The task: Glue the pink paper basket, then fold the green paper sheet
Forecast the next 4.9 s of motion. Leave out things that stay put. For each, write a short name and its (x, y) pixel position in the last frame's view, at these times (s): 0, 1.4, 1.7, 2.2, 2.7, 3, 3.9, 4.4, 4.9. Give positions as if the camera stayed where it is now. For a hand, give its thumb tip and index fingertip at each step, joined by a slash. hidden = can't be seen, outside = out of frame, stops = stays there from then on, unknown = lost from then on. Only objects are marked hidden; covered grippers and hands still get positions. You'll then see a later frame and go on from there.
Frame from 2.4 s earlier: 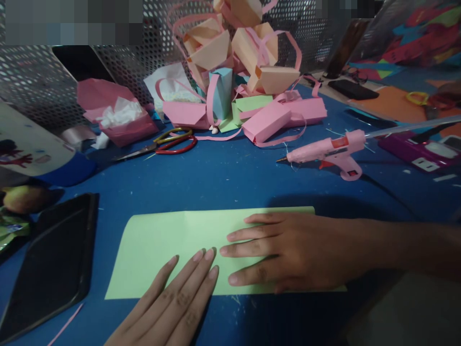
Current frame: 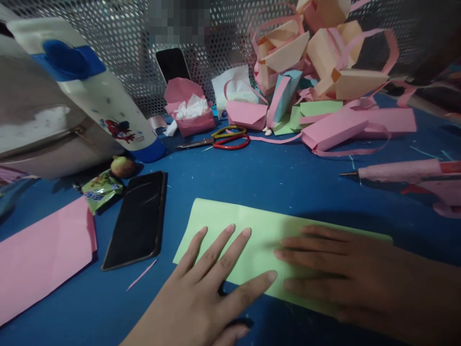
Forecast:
green paper sheet: (272, 253) (282, 269) (282, 278) (289, 299) (290, 295) (287, 295) (290, 301) stops
left hand: (244, 311)/(276, 274) outside/(286, 310) outside/(292, 325) outside outside/(290, 335) outside/(293, 337) outside outside/(296, 341) outside
right hand: (330, 315)/(282, 292) (262, 231)/(243, 211) (215, 240)/(196, 214) outside/(180, 295) (189, 334)/(163, 282) (190, 329)/(165, 279) (183, 343)/(164, 280) outside/(162, 282) (184, 345)/(160, 286)

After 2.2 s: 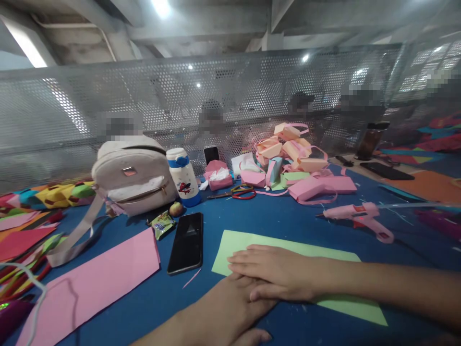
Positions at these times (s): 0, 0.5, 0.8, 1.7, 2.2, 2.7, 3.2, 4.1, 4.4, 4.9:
left hand: outside/(294, 296) (275, 343)/(287, 291) (275, 342)/(288, 291) outside/(290, 291) outside/(289, 291) outside/(291, 293) outside/(295, 297) outside/(295, 298) outside/(297, 296) (272, 337)/(295, 291)
right hand: (248, 303)/(227, 273) (233, 296)/(214, 271) (232, 296)/(214, 271) (230, 298)/(214, 272) (230, 299)/(213, 272) (231, 299)/(213, 273) (250, 308)/(226, 265) (310, 304)/(282, 257) (276, 272)/(260, 239) (236, 249)/(228, 227)

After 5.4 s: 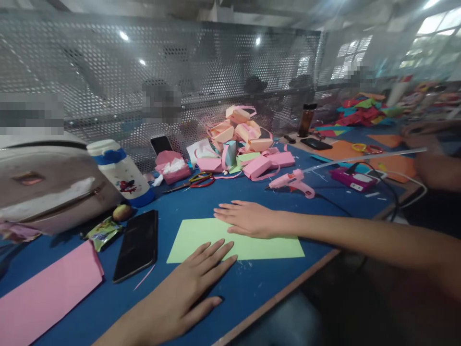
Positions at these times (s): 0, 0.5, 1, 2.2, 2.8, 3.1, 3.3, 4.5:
green paper sheet: (234, 238) (235, 237) (235, 235) (240, 230) (250, 223) (253, 227) (254, 229) (255, 232)
left hand: (219, 297)/(238, 259) (218, 294)/(237, 259) (227, 265)/(240, 251) (263, 244)/(269, 237) (265, 222)/(267, 230) (263, 221)/(263, 234) (262, 224)/(260, 240) (258, 226)/(260, 237)
right hand: (225, 233)/(212, 217) (290, 233)/(275, 214) (298, 233)/(276, 217) (303, 237)/(292, 231) (292, 219)/(283, 209) (288, 217)/(283, 205) (287, 220)/(284, 208) (279, 206)/(282, 206)

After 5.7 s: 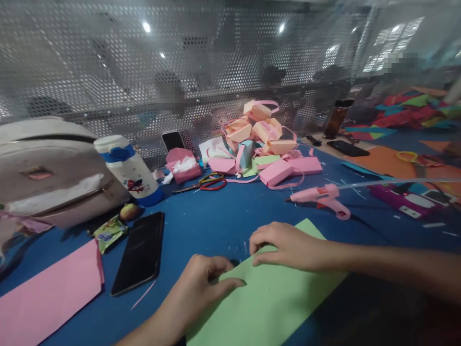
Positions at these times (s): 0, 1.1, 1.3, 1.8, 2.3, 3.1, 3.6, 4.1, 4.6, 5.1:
green paper sheet: (272, 290) (258, 266) stops
left hand: (242, 278)/(234, 292) (211, 265)/(207, 273) (207, 266)/(212, 262) (205, 266)/(215, 249) (206, 261)/(215, 248) (208, 260)/(212, 259) (206, 253)/(207, 264) (207, 256)/(206, 266) (207, 255)/(207, 265) (206, 254)/(210, 250)
right hand: (251, 266)/(254, 262) (254, 241)/(259, 246) (252, 239)/(258, 246) (250, 237)/(257, 245) (250, 238)/(258, 245) (250, 239)/(258, 245) (249, 235)/(258, 243) (249, 238)/(258, 242) (248, 238)/(258, 244) (247, 234)/(256, 242)

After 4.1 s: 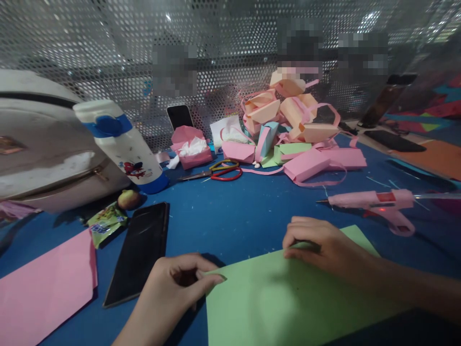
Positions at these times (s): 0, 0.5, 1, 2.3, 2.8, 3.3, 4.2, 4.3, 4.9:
green paper sheet: (298, 293) (299, 295) (301, 295) (300, 297) (298, 299) (311, 293) (298, 292) (297, 292) (305, 301)
left hand: (225, 272)/(222, 283) (224, 271)/(223, 280) (223, 270)/(228, 262) (269, 325)/(289, 303) outside outside/(358, 343) outside/(407, 329) outside/(408, 325) outside/(313, 329)
right hand: (281, 253)/(291, 257) (282, 254)/(290, 259) (280, 248)/(286, 255) (279, 255)/(274, 261) (281, 255)/(274, 258) (280, 262)/(274, 264) (276, 266)/(272, 267) (275, 267)/(271, 267) (279, 269)/(275, 272)

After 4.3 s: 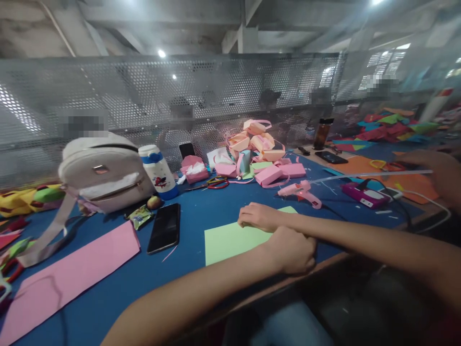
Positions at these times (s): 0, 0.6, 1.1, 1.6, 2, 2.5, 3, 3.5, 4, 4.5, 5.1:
green paper sheet: (254, 236) (255, 237) (255, 237) (260, 234) (260, 234) (261, 234) (257, 235) (254, 233) (244, 237) stops
left hand: (313, 255)/(306, 244) (255, 277)/(258, 248) (185, 301)/(211, 269) (188, 300)/(207, 267) (194, 297)/(209, 265) (214, 257)/(221, 238) (216, 248)/(214, 228) (205, 233)/(205, 230) (196, 234)/(208, 232) (196, 242)/(206, 231) (196, 243)/(207, 232)
right hand: (242, 225)/(242, 228) (243, 225)/(243, 228) (243, 224)/(242, 227) (281, 296)/(246, 272) (264, 302)/(244, 243) outside/(227, 317) (289, 246)/(273, 237) (279, 227)/(265, 222) (265, 237)/(250, 214) (265, 243)/(249, 213) (266, 243)/(250, 218)

